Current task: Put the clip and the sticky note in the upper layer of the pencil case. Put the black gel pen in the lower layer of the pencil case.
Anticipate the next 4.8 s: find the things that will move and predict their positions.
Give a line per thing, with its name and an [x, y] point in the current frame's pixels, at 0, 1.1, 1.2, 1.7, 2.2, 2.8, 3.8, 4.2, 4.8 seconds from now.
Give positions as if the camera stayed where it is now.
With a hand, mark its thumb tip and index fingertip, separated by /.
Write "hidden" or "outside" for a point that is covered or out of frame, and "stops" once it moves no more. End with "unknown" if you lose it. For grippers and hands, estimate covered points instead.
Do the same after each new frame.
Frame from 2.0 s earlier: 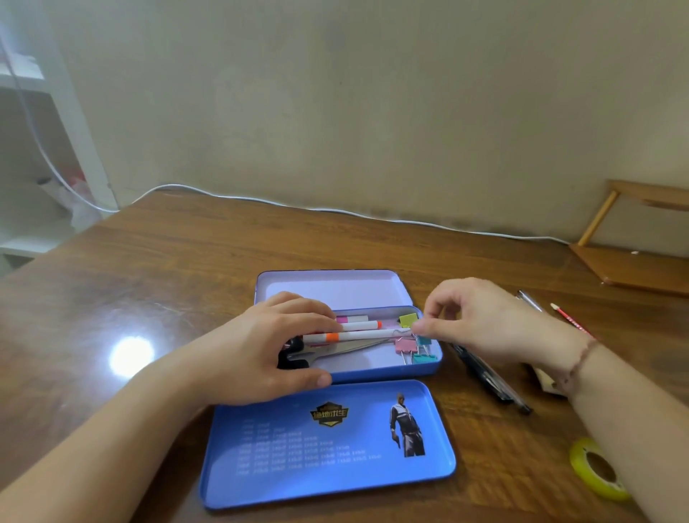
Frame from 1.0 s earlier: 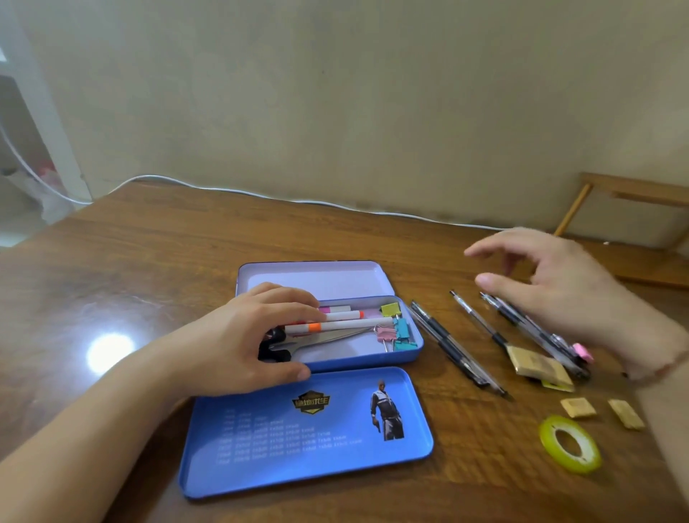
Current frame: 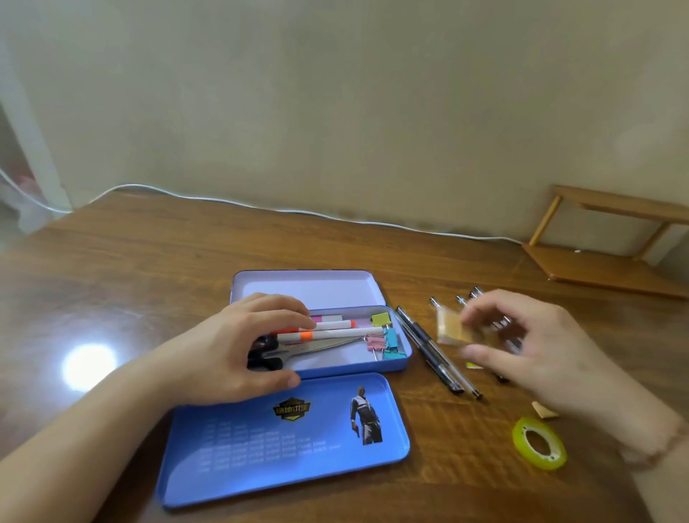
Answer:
yellow sticky note pad: [456, 327] [320, 358] [324, 357] [324, 296] stops
blue tin pencil case with hinged lid: [319, 331] [319, 331] [319, 331] [319, 331] [319, 331] [319, 297] [306, 285] stops
blue printed tin tray: [285, 438] [285, 438] [285, 438] [285, 438] [288, 431] [280, 426] [336, 444] [413, 424] [410, 418]
black gel pen: [430, 357] [430, 357] [430, 357] [430, 357] [430, 357] [430, 357] [430, 340] [406, 387] [394, 377]
left hand: [303, 378]/[321, 325] [300, 378]/[317, 327] [300, 380]/[317, 324] [260, 380]/[254, 300] [285, 403]/[248, 295] [312, 343]/[293, 257] [313, 401]/[315, 399] [350, 337]/[364, 338] [368, 384]/[386, 370]
right hand: [459, 359]/[459, 331] [324, 392]/[314, 350] [325, 393]/[316, 352] [401, 329]/[392, 322] [429, 294]/[418, 281] [491, 270]/[485, 264] [449, 355]/[467, 359] [454, 379]/[445, 369] [465, 340]/[473, 344]

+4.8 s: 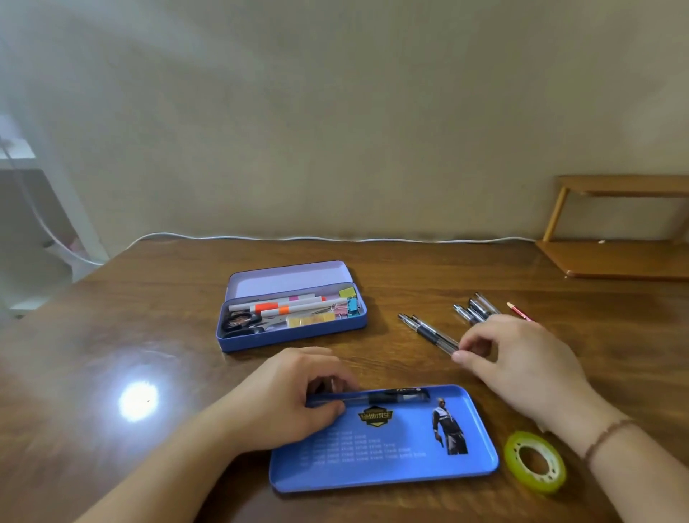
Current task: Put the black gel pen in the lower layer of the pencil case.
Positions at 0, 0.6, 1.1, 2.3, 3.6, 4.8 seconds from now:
black gel pen: [371, 396] [367, 399] [363, 398] [354, 397] stops
black gel pen: [436, 338] [430, 342] [379, 416] [355, 405] stops
black gel pen: [447, 341] [447, 341] [447, 341] [373, 415] [367, 412] [365, 413]
black gel pen: [503, 343] [503, 343] [503, 343] [503, 343] [472, 335] [369, 423]
left hand: [345, 404]/[362, 388] [343, 400]/[361, 392] [340, 388]/[356, 394] [332, 376]/[341, 386] [334, 421]/[334, 404] [329, 429]/[333, 404]
right hand: [447, 352]/[457, 355] [437, 354]/[447, 355] [408, 422]/[411, 405] [415, 409]/[402, 400] [486, 346]/[496, 352] [446, 340]/[456, 340]

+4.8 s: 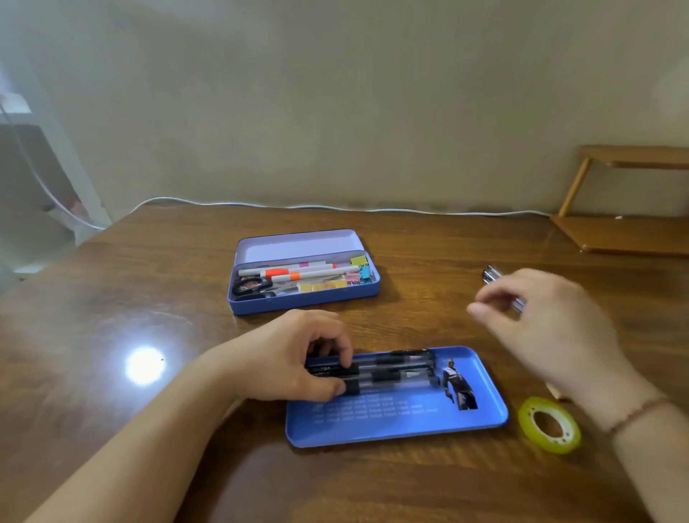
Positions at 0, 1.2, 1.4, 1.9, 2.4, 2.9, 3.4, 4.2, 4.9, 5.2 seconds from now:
blue printed tin tray: [396, 397] [385, 402] [387, 402] [413, 381] [409, 382] [415, 380] [415, 381] [401, 384] stops
black gel pen: hidden [378, 392] [379, 392] [395, 378] [394, 373] [394, 373] hidden hidden hidden hidden
black gel pen: hidden [524, 308] [524, 308] [508, 293] [411, 392] [409, 391] [403, 379] [376, 391] stops
black gel pen: hidden hidden hidden [522, 292] [522, 292] [469, 292] [444, 339] [377, 370] stops
left hand: [345, 390]/[350, 366] [358, 405]/[367, 361] [357, 408]/[367, 365] [378, 392]/[388, 350] [351, 334]/[357, 315] [375, 398]/[376, 365] [368, 382]/[372, 361] [328, 360]/[348, 352] [337, 370]/[346, 356] [339, 376]/[349, 368]
right hand: [466, 306]/[476, 307] [383, 397]/[386, 370] [378, 402]/[389, 364] [519, 311]/[534, 318] [438, 366]/[439, 376] [514, 294]/[513, 317] [496, 319]/[487, 338] [401, 397]/[414, 388] [401, 393]/[404, 384] [400, 390]/[390, 365]

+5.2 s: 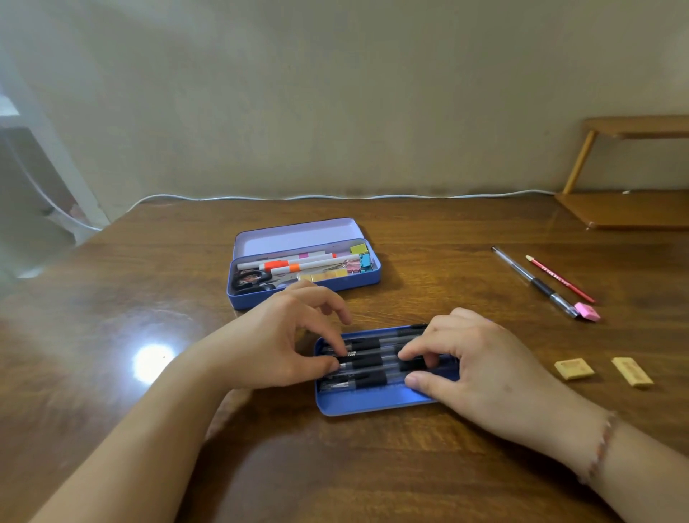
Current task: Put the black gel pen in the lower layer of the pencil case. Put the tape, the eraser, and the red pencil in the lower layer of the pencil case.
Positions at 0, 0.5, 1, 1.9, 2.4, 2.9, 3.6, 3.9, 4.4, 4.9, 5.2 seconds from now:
blue printed tin tray: [404, 372] [404, 368] [417, 366] [406, 367] [413, 366] [415, 362] [408, 363] [415, 362] [406, 360] stops
black gel pen: [379, 359] [375, 359] [393, 357] hidden hidden hidden hidden hidden hidden hidden hidden
black gel pen: [535, 283] [535, 283] [524, 273] [385, 384] [405, 380] [394, 380] stops
red pencil: [561, 279] [561, 279] [561, 279] [561, 279] [561, 279] [547, 265] [386, 395] stops
yellow-green tape roll: [564, 407] [564, 407] [564, 407] [564, 407] [564, 407] [564, 407] [564, 407] [564, 407] [566, 407] [472, 336] [467, 336]
left hand: [342, 366]/[352, 358] [361, 394]/[375, 334] [367, 378]/[385, 326] [354, 332]/[367, 317] [367, 380]/[384, 329] [375, 418]/[395, 325] [360, 392]/[383, 319] [370, 413]/[389, 322] [355, 409]/[382, 322] [379, 422]/[406, 328] [378, 416]/[405, 329]
right hand: [404, 377]/[393, 353] [394, 373]/[388, 349] [537, 287]/[546, 281] [424, 382]/[417, 372] [441, 329]/[440, 322] [566, 271]/[567, 271] [418, 391]/[439, 377] [484, 337]/[500, 331] [560, 457]/[517, 379] [457, 354]/[442, 314] [465, 351]/[457, 306]

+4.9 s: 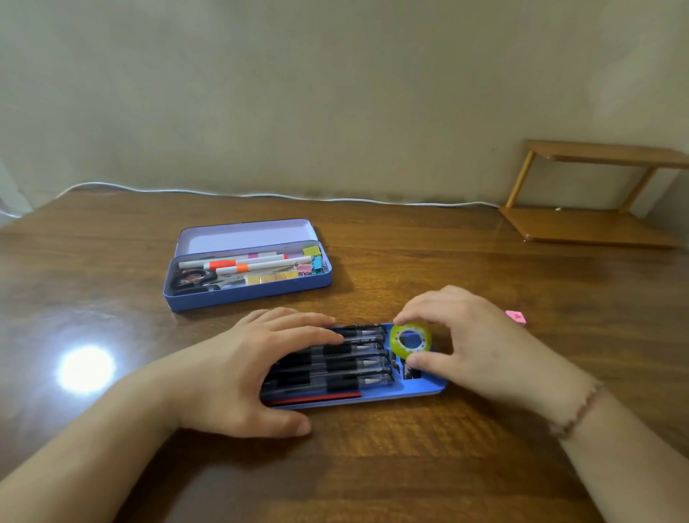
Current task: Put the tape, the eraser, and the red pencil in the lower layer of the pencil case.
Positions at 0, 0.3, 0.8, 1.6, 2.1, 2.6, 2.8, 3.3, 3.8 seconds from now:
tan eraser: [495, 368] [492, 366] [488, 363] [404, 367] stops
tan eraser: hidden hidden hidden hidden [477, 346] [429, 370] stops
left hand: [316, 429]/[349, 332] [316, 422]/[349, 333] [314, 419]/[345, 335] [313, 420]/[344, 334] [315, 418]/[343, 335] [315, 417]/[342, 334] [314, 417]/[341, 335] [315, 417]/[342, 334] [326, 384]/[345, 336]
right hand: [398, 358]/[386, 318] [406, 355]/[401, 311] [478, 376]/[474, 358] [426, 357]/[440, 338] [474, 361]/[474, 349] [423, 353]/[420, 355] [425, 355]/[424, 357] [388, 372]/[396, 359] [504, 326]/[492, 310]

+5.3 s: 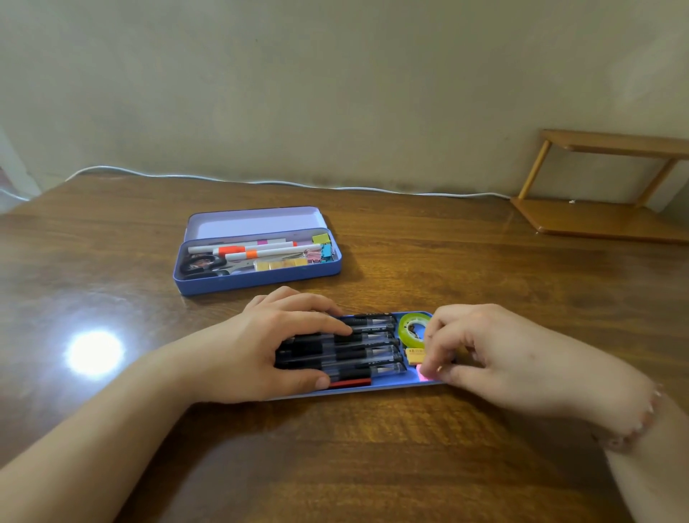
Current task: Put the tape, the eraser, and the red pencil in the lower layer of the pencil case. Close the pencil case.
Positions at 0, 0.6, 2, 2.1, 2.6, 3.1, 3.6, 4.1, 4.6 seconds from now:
blue tin pencil case with hinged lid: [258, 253] [258, 253] [355, 306] [349, 306] [348, 309] [350, 308] [351, 308] [355, 309] [361, 298]
blue printed tin tray: [361, 355] [360, 354] [386, 312] [370, 310] [354, 316] [353, 318] [354, 316] [358, 316] [362, 316]
pink eraser: [424, 372] [432, 330] stops
left hand: [331, 381]/[357, 328] [309, 334]/[328, 285] [304, 370]/[281, 238] [303, 367]/[287, 243] [291, 365]/[290, 262] [296, 359]/[295, 265] [325, 347]/[320, 272] [299, 321]/[284, 255] [219, 221]/[262, 221]
right hand: [428, 375]/[420, 379] [427, 396]/[404, 360] [418, 357]/[414, 240] [401, 352]/[399, 238] [382, 351]/[379, 245] [400, 341]/[387, 274] [387, 353]/[414, 260] [402, 333]/[420, 261] [504, 218]/[453, 222]

